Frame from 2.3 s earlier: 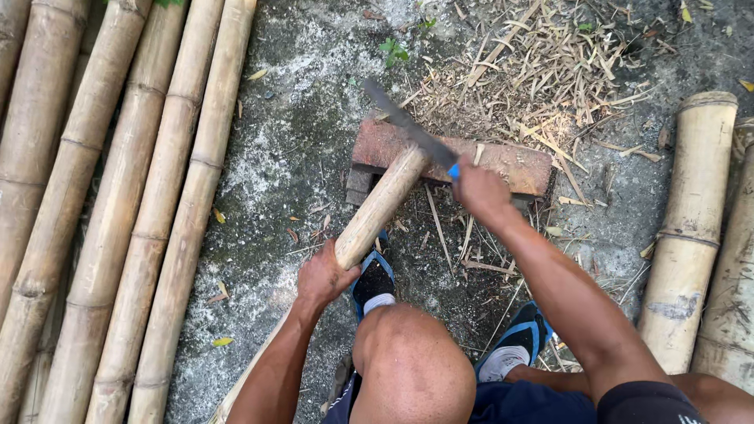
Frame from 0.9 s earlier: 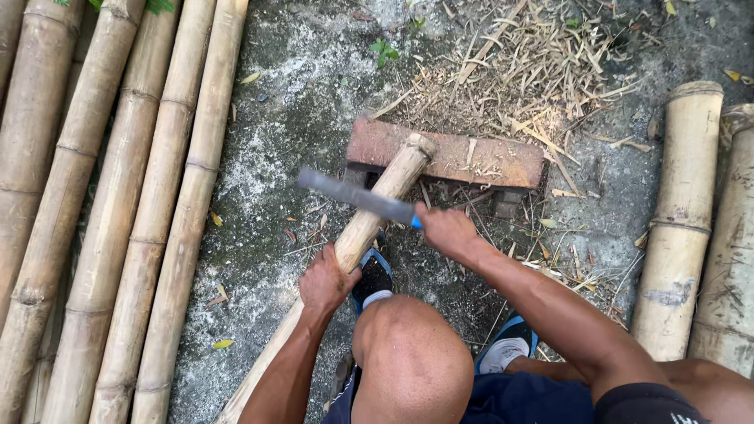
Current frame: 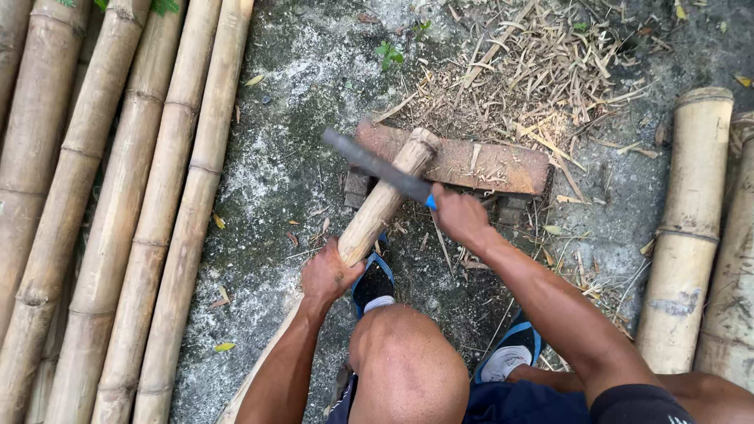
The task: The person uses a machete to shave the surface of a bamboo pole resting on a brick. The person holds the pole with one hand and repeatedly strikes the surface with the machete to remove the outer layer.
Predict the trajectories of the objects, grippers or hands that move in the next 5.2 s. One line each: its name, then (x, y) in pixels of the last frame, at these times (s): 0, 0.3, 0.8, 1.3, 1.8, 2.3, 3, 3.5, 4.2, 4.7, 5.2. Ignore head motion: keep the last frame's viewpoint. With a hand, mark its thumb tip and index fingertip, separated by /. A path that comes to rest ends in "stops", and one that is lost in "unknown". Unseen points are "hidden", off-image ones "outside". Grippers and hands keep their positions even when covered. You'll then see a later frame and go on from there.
machete with blue handle: (388, 172) (472, 101) (412, 134) (474, 93) (388, 177) (373, 201) (389, 187) (365, 233) (451, 104) (406, 143) (440, 111)
left hand: (363, 264)/(338, 246) (362, 265)/(338, 246) (361, 263)/(338, 243) (365, 261)/(344, 240) (364, 281)/(333, 246) (367, 270)/(336, 245) (363, 270)/(339, 247) (360, 266)/(339, 246) (361, 260)/(342, 239) (364, 259)/(345, 239) (364, 259)/(348, 226)
right hand: (437, 202)/(441, 194) (491, 158)/(497, 156) (455, 181)/(456, 179) (489, 148)/(495, 147) (442, 215)/(441, 214) (430, 215)/(427, 208) (443, 201)/(444, 199) (430, 224)/(428, 221) (482, 150)/(487, 149) (461, 182)/(457, 178) (477, 162)/(482, 160)

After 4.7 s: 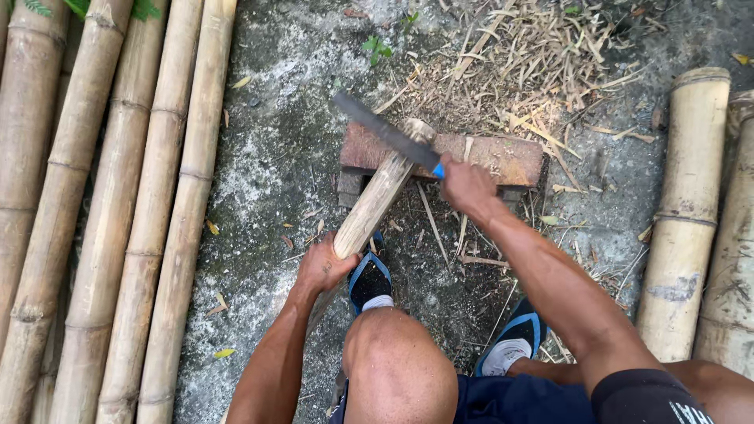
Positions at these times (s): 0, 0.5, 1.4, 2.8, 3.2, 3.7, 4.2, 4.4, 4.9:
machete with blue handle: (397, 139) (430, 105) (437, 107) (392, 149) (448, 97) (403, 139) (426, 115) (402, 154) (416, 139)
shaved pale bamboo pole: (352, 236) (352, 234) (356, 245) (356, 239) (359, 239) (358, 234) (357, 236) (356, 247) (363, 247)
left hand: (358, 259)/(339, 239) (358, 259)/(341, 226) (362, 268)/(337, 242) (363, 261)/(344, 244) (366, 260)/(347, 242) (363, 254)/(352, 239) (365, 256)/(349, 228) (362, 260)/(350, 235) (372, 268)/(345, 240)
right hand: (454, 177)/(450, 172) (470, 156)/(474, 153) (474, 159)/(479, 155) (444, 191)/(445, 179) (478, 153)/(481, 146) (451, 182)/(456, 175) (477, 159)/(478, 147) (451, 198)/(457, 188) (459, 175)/(463, 171)

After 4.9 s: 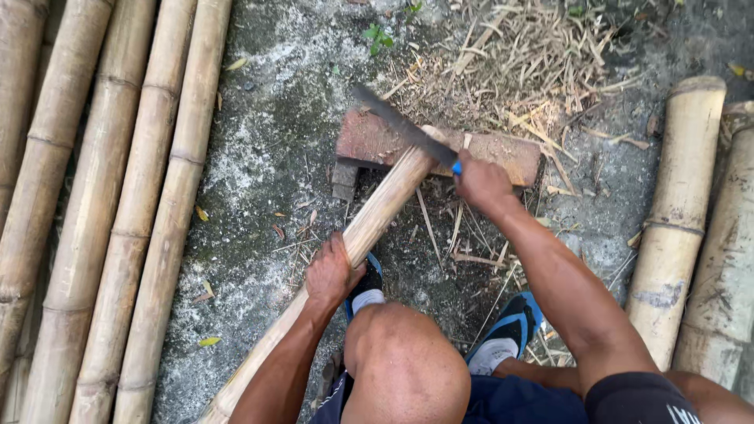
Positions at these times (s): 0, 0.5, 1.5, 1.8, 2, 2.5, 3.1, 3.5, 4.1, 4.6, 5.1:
machete with blue handle: (415, 134) (465, 96) (477, 83) (360, 222) (418, 123) (449, 91) (379, 187) (379, 198) (426, 127) (476, 93) (428, 123)
shaved pale bamboo pole: (356, 241) (359, 239) (361, 234) (356, 239) (360, 227) stops
left hand: (364, 263)/(338, 234) (362, 263)/(337, 230) (364, 257)/(342, 228) (361, 255)/(344, 230) (364, 253)/(346, 229) (367, 253)/(349, 225) (367, 256)/(341, 226) (370, 254)/(346, 228) stops
right hand: (456, 173)/(461, 169) (489, 148)/(494, 150) (495, 137)/(500, 133) (428, 215)/(425, 212) (461, 169)/(460, 160) (487, 146)/(487, 141) (442, 195)/(443, 195) (445, 203)/(447, 203) (462, 171)/(465, 168) (493, 148)/(496, 144) (463, 166)/(468, 166)

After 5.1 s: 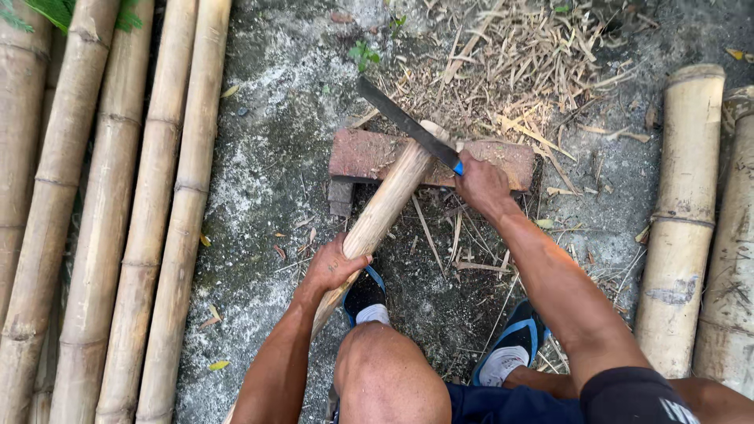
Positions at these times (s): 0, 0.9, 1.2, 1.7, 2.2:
machete with blue handle: (416, 131) (451, 113) (373, 208) (458, 151) (465, 181)
shaved pale bamboo pole: (359, 240) (362, 244) (364, 242) (364, 246) (367, 210)
left hand: (367, 261)/(349, 244) (369, 263)/(358, 245) (371, 263)/(359, 243) (371, 267)/(356, 244) (371, 215)/(342, 194)
right hand: (455, 171)/(460, 170) (485, 152)/(488, 157) (439, 212)/(441, 209) (467, 204)/(483, 200) (417, 234)/(429, 237)

